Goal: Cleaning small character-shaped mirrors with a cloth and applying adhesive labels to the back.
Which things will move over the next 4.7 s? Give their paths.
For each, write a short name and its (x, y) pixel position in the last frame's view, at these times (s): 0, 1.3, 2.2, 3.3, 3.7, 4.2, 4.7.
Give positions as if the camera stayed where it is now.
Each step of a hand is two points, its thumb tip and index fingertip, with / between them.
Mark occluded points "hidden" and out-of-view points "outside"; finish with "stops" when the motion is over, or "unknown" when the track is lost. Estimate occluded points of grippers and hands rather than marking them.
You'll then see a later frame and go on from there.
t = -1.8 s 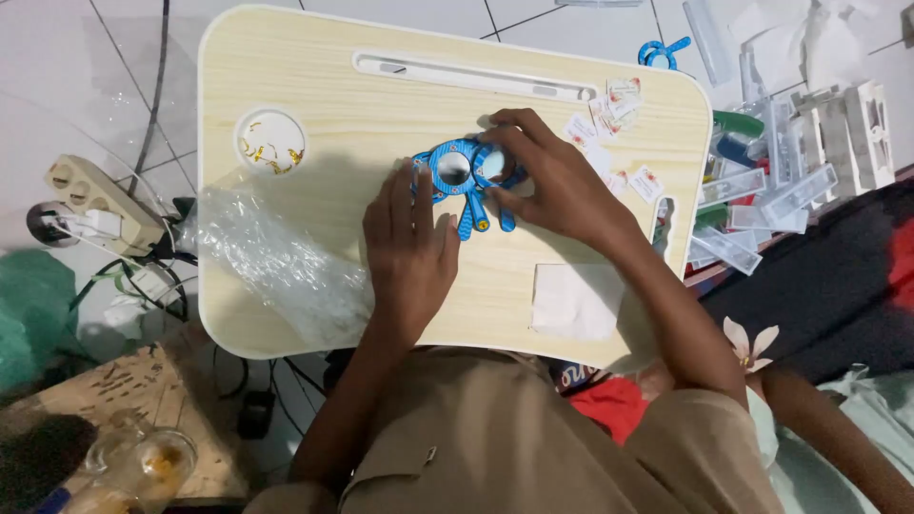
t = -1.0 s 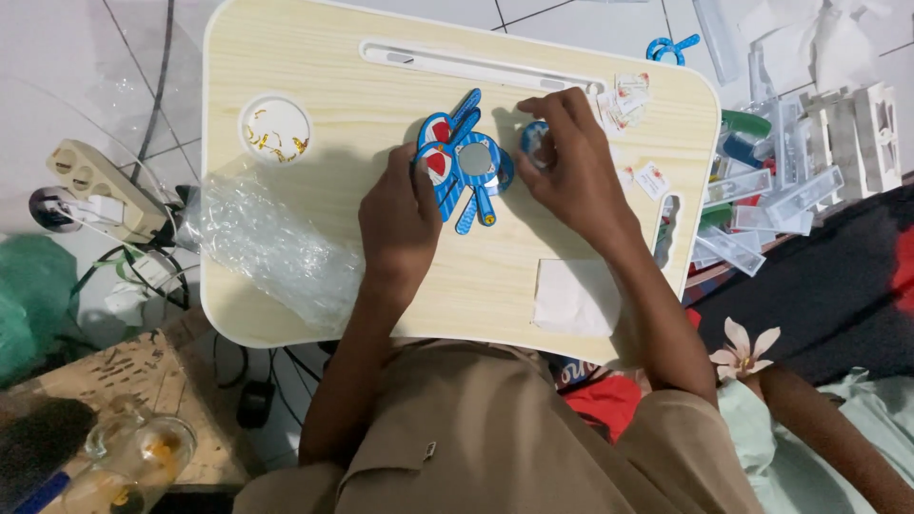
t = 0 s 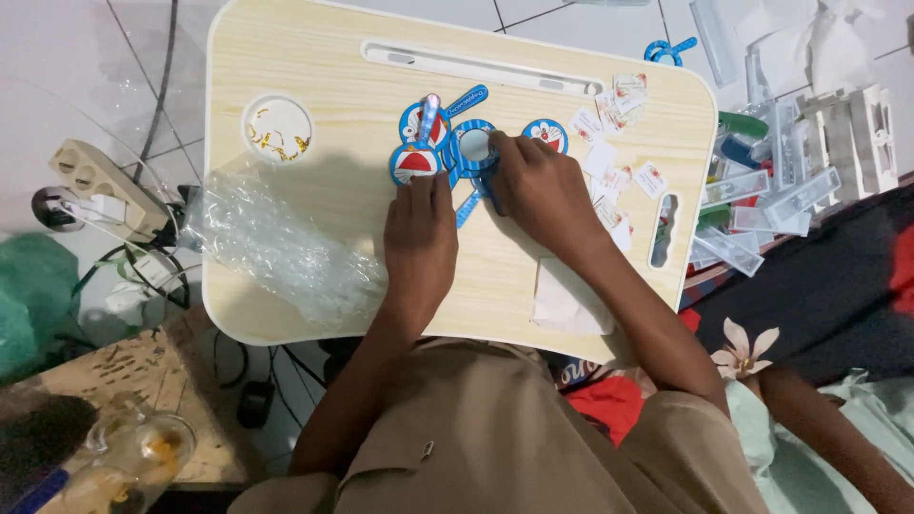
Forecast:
blue Doraemon hand mirror: hidden (505, 168) (505, 168) (505, 168) (505, 168) (505, 168) (524, 172)
blue Doraemon hand mirror: hidden (474, 142) (474, 142) (474, 142) (474, 142) (474, 142) (505, 183)
blue hand mirror with yellow-tipped handle: (497, 183) (533, 187) stops
blue hand mirror with patterned handle: (474, 146) (500, 189) (500, 189) (500, 189) (500, 189) (500, 189) (497, 180)
left hand: (446, 199)/(444, 177) (476, 204)/(461, 181) (481, 206)/(464, 175) (480, 204)/(462, 172) (476, 201)/(459, 173) (478, 199)/(468, 173) (477, 224)/(473, 213)
right hand: (502, 170)/(494, 137) (475, 239)/(481, 227) (480, 239)/(482, 232) (480, 236)/(479, 227) (494, 227)/(489, 230) (491, 227)/(487, 231) (519, 235)/(540, 200)

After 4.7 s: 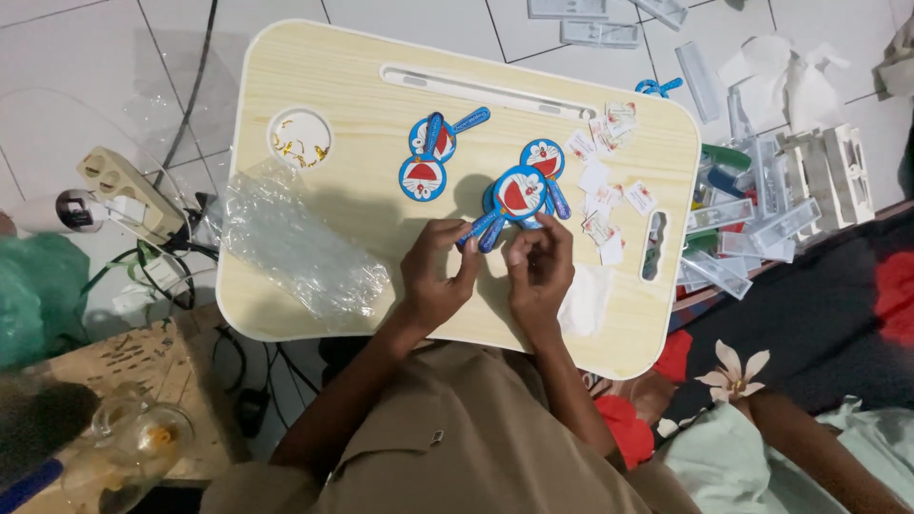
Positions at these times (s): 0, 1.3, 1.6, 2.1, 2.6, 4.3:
blue Doraemon hand mirror: (520, 191) (550, 260) (539, 255) (562, 255) (573, 254) (545, 262)
left hand: (475, 235)/(471, 224) (392, 380)/(393, 395) (307, 363)/(239, 313) (222, 347)/(173, 319) (354, 262)/(326, 221) (295, 504)/(303, 485)
right hand: (514, 249)/(535, 218) (553, 255)/(546, 268) (543, 251)/(533, 252) (566, 254)/(557, 248) (577, 251)/(566, 255) (560, 267)/(544, 265)

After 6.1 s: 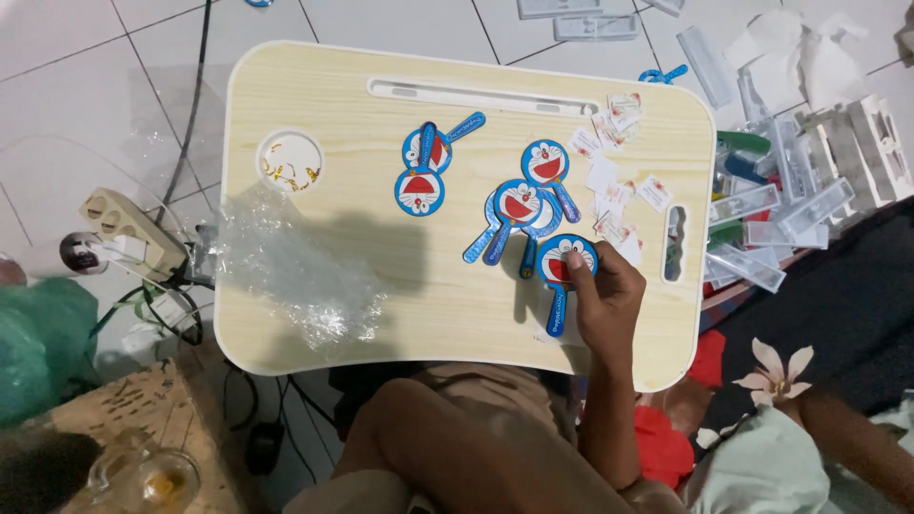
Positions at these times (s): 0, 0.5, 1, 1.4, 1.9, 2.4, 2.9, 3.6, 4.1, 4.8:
blue Doraemon hand mirror: (566, 263) (547, 261) (554, 240) (500, 277) (479, 253) (538, 185) (526, 172) (539, 180) (538, 178) (545, 172)
white tissue cloth: (557, 311) (557, 311) (557, 311) (557, 311) (568, 306) (540, 177) (541, 170) (569, 183) (570, 181) (578, 172)
right hand: (572, 253)/(563, 272) (552, 255)/(545, 271) (570, 243)/(554, 260) (521, 271)/(514, 288) (573, 296)/(572, 290) (547, 173)/(539, 162) (544, 168)/(540, 154) (550, 173)/(548, 167) (555, 174)/(549, 169) (563, 160)/(559, 151)

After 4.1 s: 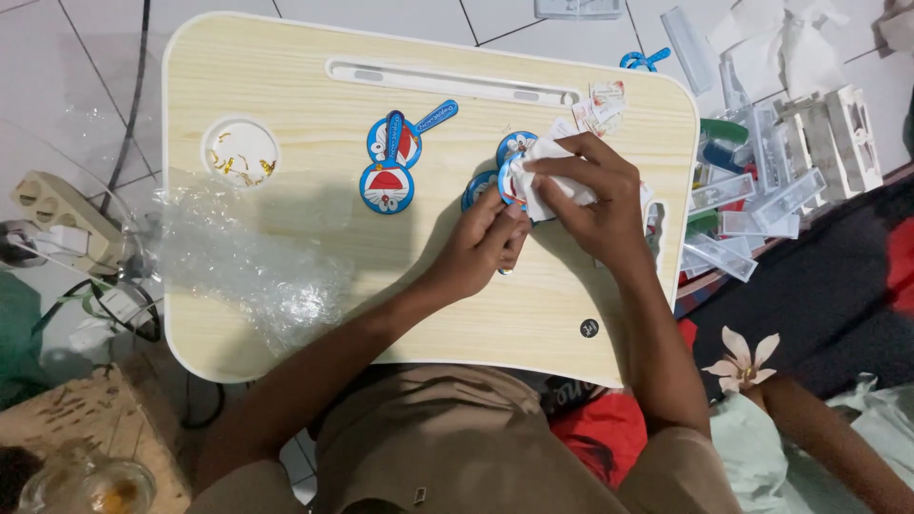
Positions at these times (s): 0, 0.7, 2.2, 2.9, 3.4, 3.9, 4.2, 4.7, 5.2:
blue Doraemon hand mirror: (518, 181) (527, 176) (529, 173) (532, 177) (532, 182) (532, 177) stops
white tissue cloth: (551, 183) (561, 174) (546, 190) (554, 190) (548, 181) (532, 209) (530, 203) (540, 197) (553, 211)
left hand: (513, 206)/(522, 209) (520, 206)/(527, 200) (515, 204)/(534, 199) (519, 206)/(534, 209) (521, 208)/(533, 211) (519, 207)/(533, 208) (523, 206)/(534, 206) (518, 205)/(537, 202) (517, 207)/(538, 196)
right hand: (537, 178)/(530, 172) (546, 163)/(542, 153) (532, 172)/(531, 168) (539, 176)/(543, 171) (538, 172)/(534, 167) (527, 188)/(523, 186) (535, 186)/(525, 181) (541, 185)/(530, 182) (546, 188)/(545, 182)

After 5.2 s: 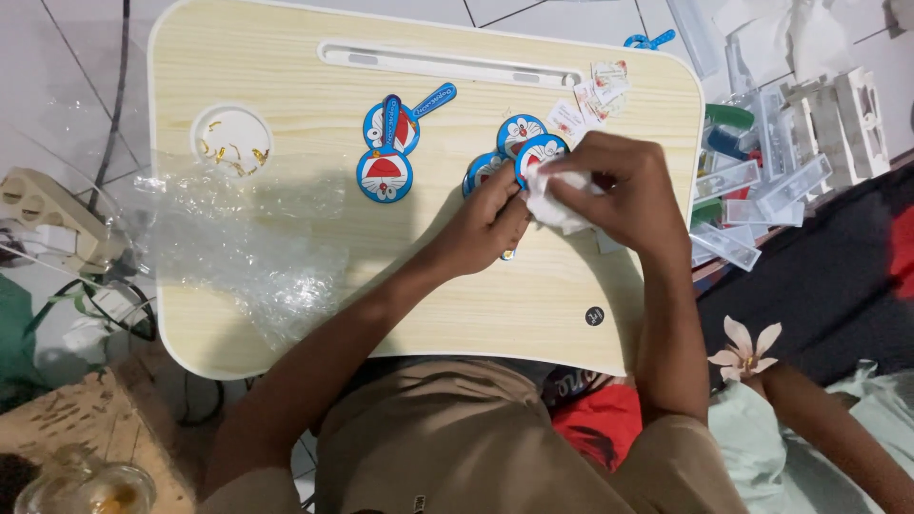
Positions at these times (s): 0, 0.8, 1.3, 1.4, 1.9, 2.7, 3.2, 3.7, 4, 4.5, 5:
blue Doraemon hand mirror: (540, 161) (531, 157) (527, 149) (520, 142) (458, 99) (471, 98) (475, 96) (470, 101) (471, 101) (477, 109) (479, 110)
white tissue cloth: (558, 198) (558, 169) (555, 167) (547, 162) (481, 114) (504, 132) (499, 143) (506, 129) (500, 119) (491, 109) (492, 143)
left hand: (521, 194)/(542, 184) (524, 192)/(542, 165) (506, 155)/(523, 168) (497, 147)/(519, 145) (442, 122)/(457, 107) (446, 109)/(474, 104) (448, 108)/(479, 106) (448, 109)/(481, 104) (451, 110)/(486, 106) (460, 119)/(488, 118) (473, 166)/(463, 112)
right hand: (551, 175)/(549, 169) (554, 154)/(548, 148) (554, 158)/(549, 140) (545, 150)/(539, 132) (476, 125)/(468, 112) (496, 127)/(494, 120) (488, 141)/(480, 126) (502, 121)/(503, 115) (501, 103)/(494, 88) (489, 103)/(482, 87) (479, 132)/(468, 116)

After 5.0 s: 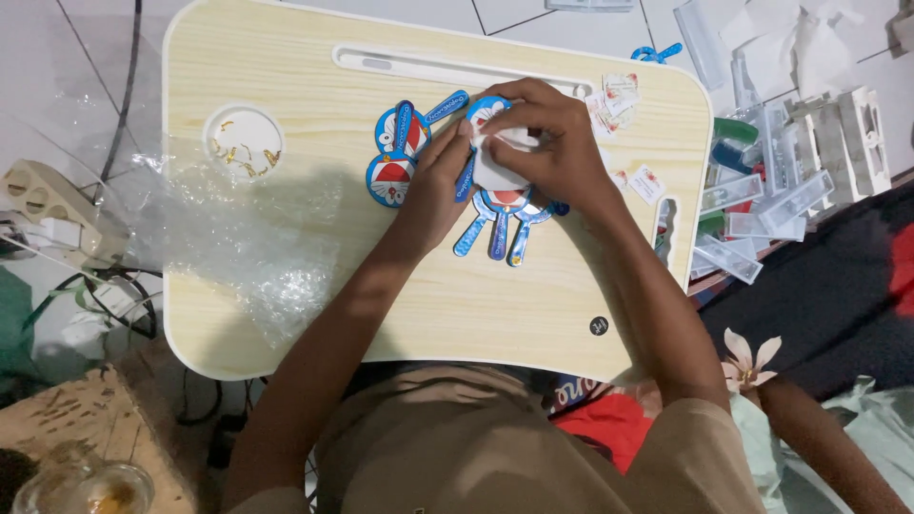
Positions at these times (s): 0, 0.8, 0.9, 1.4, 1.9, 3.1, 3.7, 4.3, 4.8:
white tissue cloth: (504, 158) (503, 163) (511, 158) (507, 139) (499, 154) (510, 136) (511, 130) (513, 137) (519, 152)
left hand: (481, 179)/(474, 125) (471, 151)/(488, 126) (467, 129)/(496, 123) (482, 163)/(486, 126) (446, 119)/(497, 116) (463, 123)/(490, 126) (481, 147)/(488, 128) (454, 125)/(484, 129) (452, 122)/(486, 123)
right hand: (491, 147)/(481, 131) (491, 154)/(487, 142) (504, 146)/(508, 135) (503, 130)/(501, 125) (488, 139)/(482, 134) (506, 115)/(513, 114) (505, 113)/(510, 114) (511, 120)/(513, 122) (505, 133)/(515, 138)

